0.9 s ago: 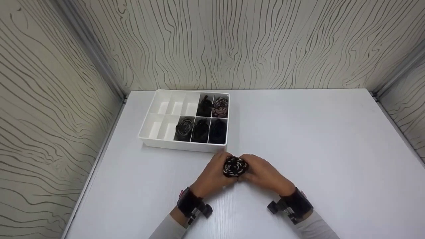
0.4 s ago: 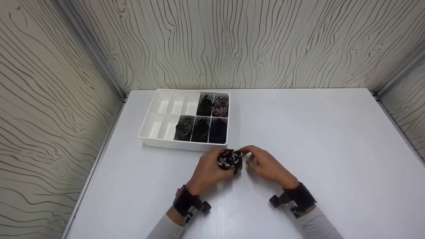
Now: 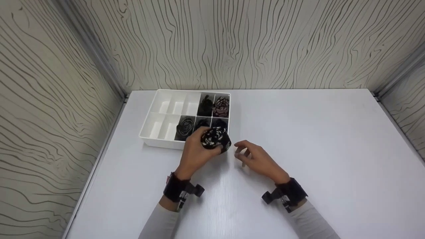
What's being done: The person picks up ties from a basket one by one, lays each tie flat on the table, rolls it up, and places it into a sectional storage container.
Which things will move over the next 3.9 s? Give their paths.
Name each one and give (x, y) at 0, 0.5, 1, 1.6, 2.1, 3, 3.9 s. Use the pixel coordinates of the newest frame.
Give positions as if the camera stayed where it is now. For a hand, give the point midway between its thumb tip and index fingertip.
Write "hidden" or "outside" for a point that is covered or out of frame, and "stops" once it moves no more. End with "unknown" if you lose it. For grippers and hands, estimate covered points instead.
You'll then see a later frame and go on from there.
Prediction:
rolled black and white patterned tie: (215, 138) (206, 115) (197, 102) (189, 98) (187, 99) (191, 100) (192, 105)
left hand: (223, 144) (215, 122) (203, 109) (195, 106) (193, 107) (197, 109) (191, 110)
right hand: (240, 157) (232, 141) stops

